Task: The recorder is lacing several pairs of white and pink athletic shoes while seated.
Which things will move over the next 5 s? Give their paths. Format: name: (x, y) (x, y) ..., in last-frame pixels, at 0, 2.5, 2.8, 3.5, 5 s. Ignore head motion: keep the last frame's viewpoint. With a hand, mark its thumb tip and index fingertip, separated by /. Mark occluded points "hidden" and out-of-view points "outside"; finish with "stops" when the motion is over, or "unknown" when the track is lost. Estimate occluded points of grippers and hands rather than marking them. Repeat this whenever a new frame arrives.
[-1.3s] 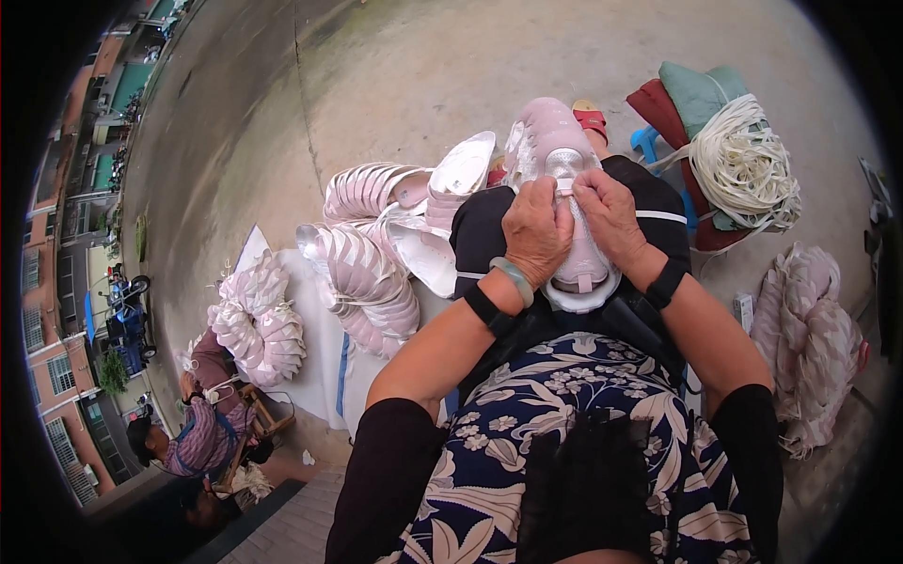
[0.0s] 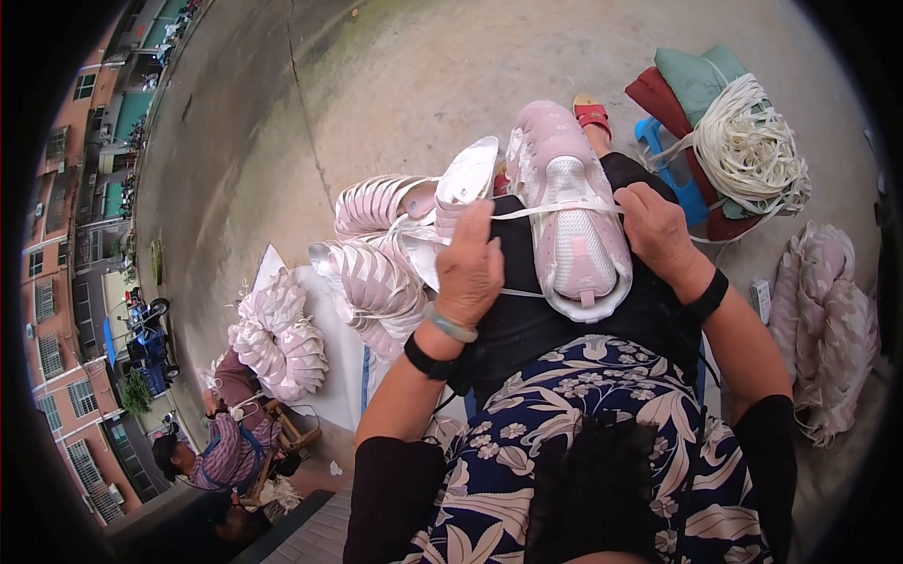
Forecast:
left hand: (488, 236)/(486, 207) (93, 313)/(98, 317) (115, 308)/(119, 307) (540, 251)/(542, 244) (416, 198)/(425, 198)

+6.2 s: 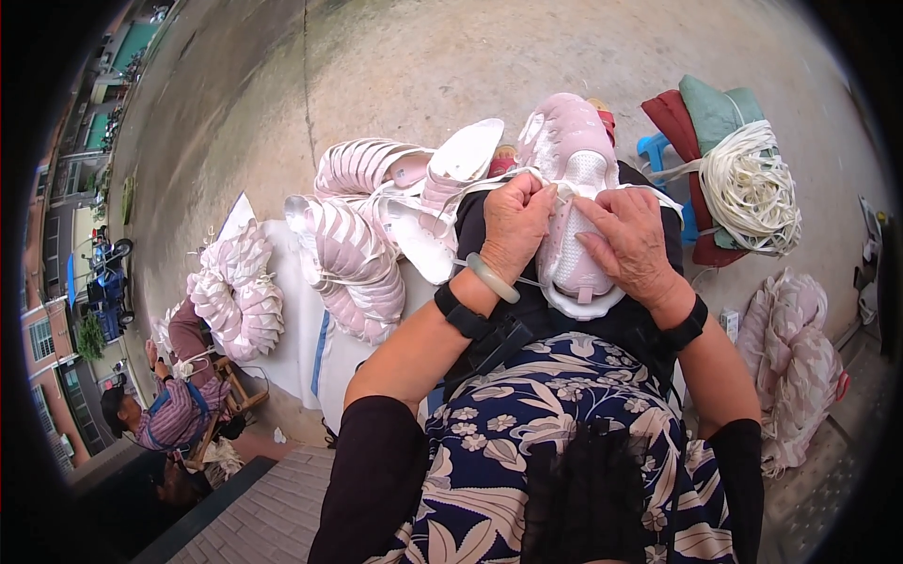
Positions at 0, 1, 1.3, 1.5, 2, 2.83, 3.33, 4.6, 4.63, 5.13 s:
white flat shoelace: (562, 189) (567, 191) (571, 190) (571, 191) (571, 196) (566, 194) (582, 210) (578, 207) (577, 207) (578, 219)
left hand: (553, 189)/(551, 204) (571, 231)/(557, 179) (561, 233)/(553, 201) (557, 224)/(553, 206) (553, 215)/(552, 209) (553, 216)/(560, 211) (554, 222)/(552, 221) (544, 166)/(545, 157) (546, 165)/(547, 157) (553, 205)/(554, 197)
right hand: (589, 239)/(581, 202) (592, 234)/(586, 200) (590, 237)/(584, 203) (579, 231)/(576, 205) (578, 226)/(582, 209) (572, 215)/(576, 213) (682, 317)/(688, 322) (598, 257)/(610, 238) (595, 254)/(606, 236) (640, 344)/(641, 333)

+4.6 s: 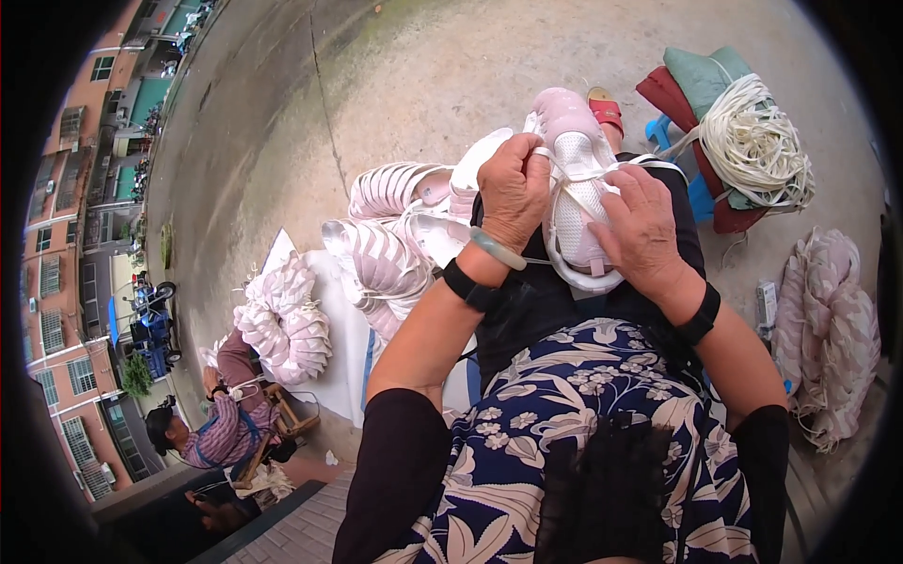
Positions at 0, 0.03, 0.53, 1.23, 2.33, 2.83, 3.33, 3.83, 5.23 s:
white flat shoelace: (576, 183) (575, 184) (579, 195) (587, 192) (596, 183) (597, 175) (607, 176) (589, 188) (574, 188)
left hand: (538, 152)/(537, 144) (539, 151)/(539, 144) (554, 187)/(554, 180) (560, 209)/(549, 197) (593, 196)/(569, 157) (593, 181)/(568, 149) (600, 188)/(596, 185) (389, 250)/(395, 257) (253, 277)/(272, 277)
right hand: (604, 228)/(611, 206) (602, 226)/(607, 206) (662, 309)/(660, 297) (673, 317)/(681, 308) (609, 203)/(618, 187) (607, 184)/(612, 177) (614, 192)/(613, 185) (627, 204)/(629, 168) (604, 172)/(605, 165)

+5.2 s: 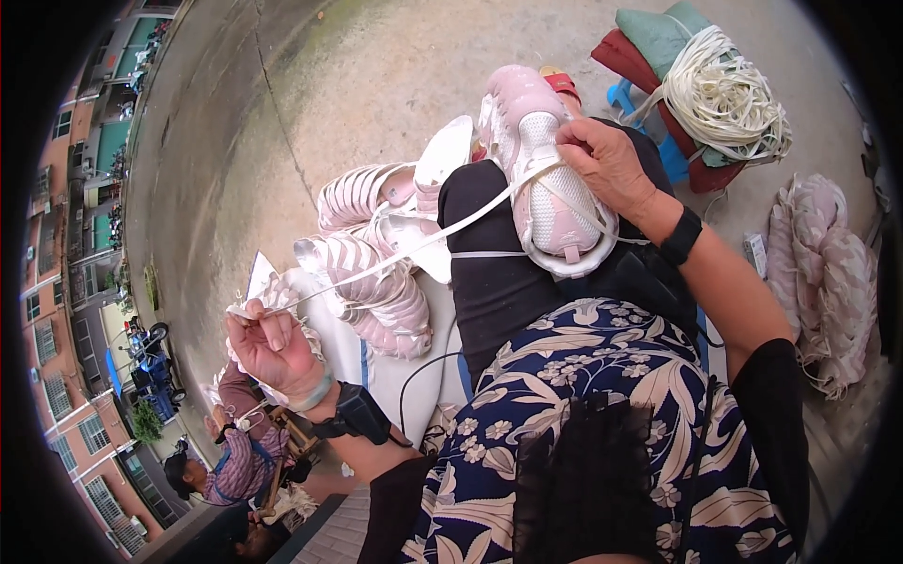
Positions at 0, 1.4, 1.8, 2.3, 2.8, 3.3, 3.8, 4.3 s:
white flat shoelace: (529, 175) (527, 178) (528, 176) (535, 176) (554, 188) (556, 193) (549, 211) (545, 203)
left hand: (224, 323)/(241, 321) (339, 262)/(348, 256) (468, 203)/(478, 200) (528, 191)/(511, 198) (554, 221)/(535, 232) (554, 242)/(537, 253) (535, 282)/(517, 293) (538, 257)/(526, 269)
right hand: (562, 150)/(562, 143) (568, 160)/(561, 156) (559, 163)/(563, 166) (552, 160)/(566, 161) (568, 153)/(562, 157) (557, 156)/(562, 164) (602, 192)/(596, 182) (584, 211)/(592, 190)

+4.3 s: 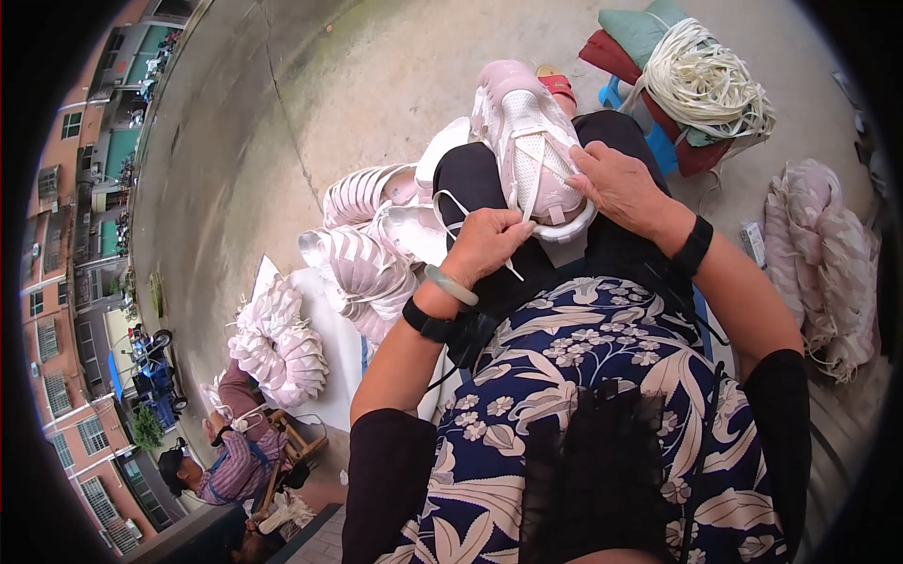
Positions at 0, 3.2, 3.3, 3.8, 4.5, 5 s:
pink and white shoe upper: (538, 158) (575, 253) (575, 253) (575, 253) (575, 253) (524, 165)
white flat shoelace: (536, 176) (559, 186) (555, 204) (555, 230) (544, 325) (560, 278)
left hand: (531, 226)/(521, 241) (507, 64)/(529, 68) (520, 85)/(539, 91) (591, 75)/outside (592, 504)/(605, 494) (625, 472)/(632, 460)
right hand: (573, 180)/(580, 162) (524, 40)/(520, 83) (531, 62)/(516, 99) (519, 41)/(507, 38) (631, 177)/(626, 196) (526, 135)/(530, 134)

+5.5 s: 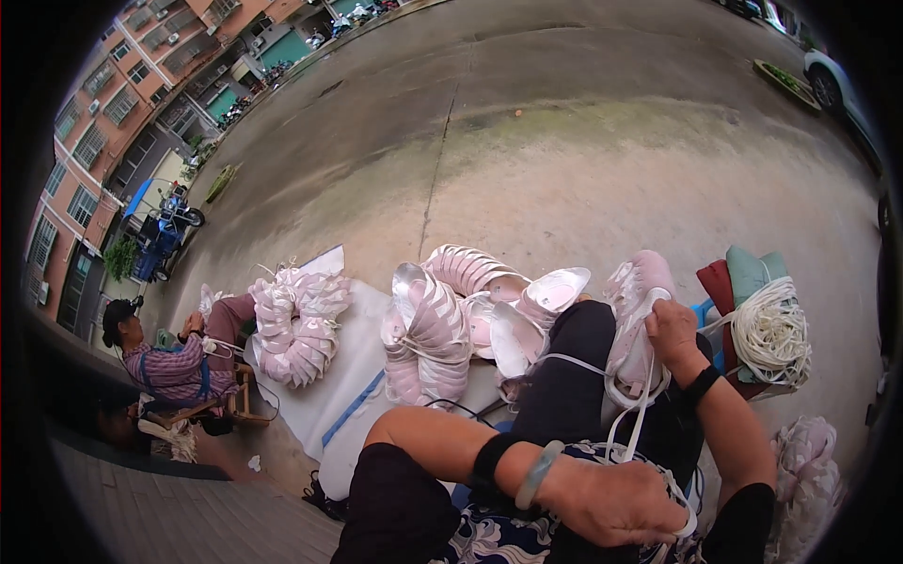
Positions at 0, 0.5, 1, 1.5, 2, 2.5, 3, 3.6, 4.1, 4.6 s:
left hand: (664, 540)/(654, 523) (672, 546)/(656, 532) (673, 547)/(657, 527) (667, 546)/(653, 527) (646, 562)/(650, 547) outside/(652, 561) outside/(648, 557) outside/(653, 557) outside/(652, 554) outside/(651, 556)
right hand: (648, 319)/(651, 317) (636, 326)/(642, 324) (647, 321)/(643, 315) (658, 289)/(659, 296) (648, 303)/(646, 305) (655, 279)/(658, 287) (654, 328)/(656, 324) (668, 324)/(664, 310) (674, 325)/(667, 318) (668, 319)/(667, 323)

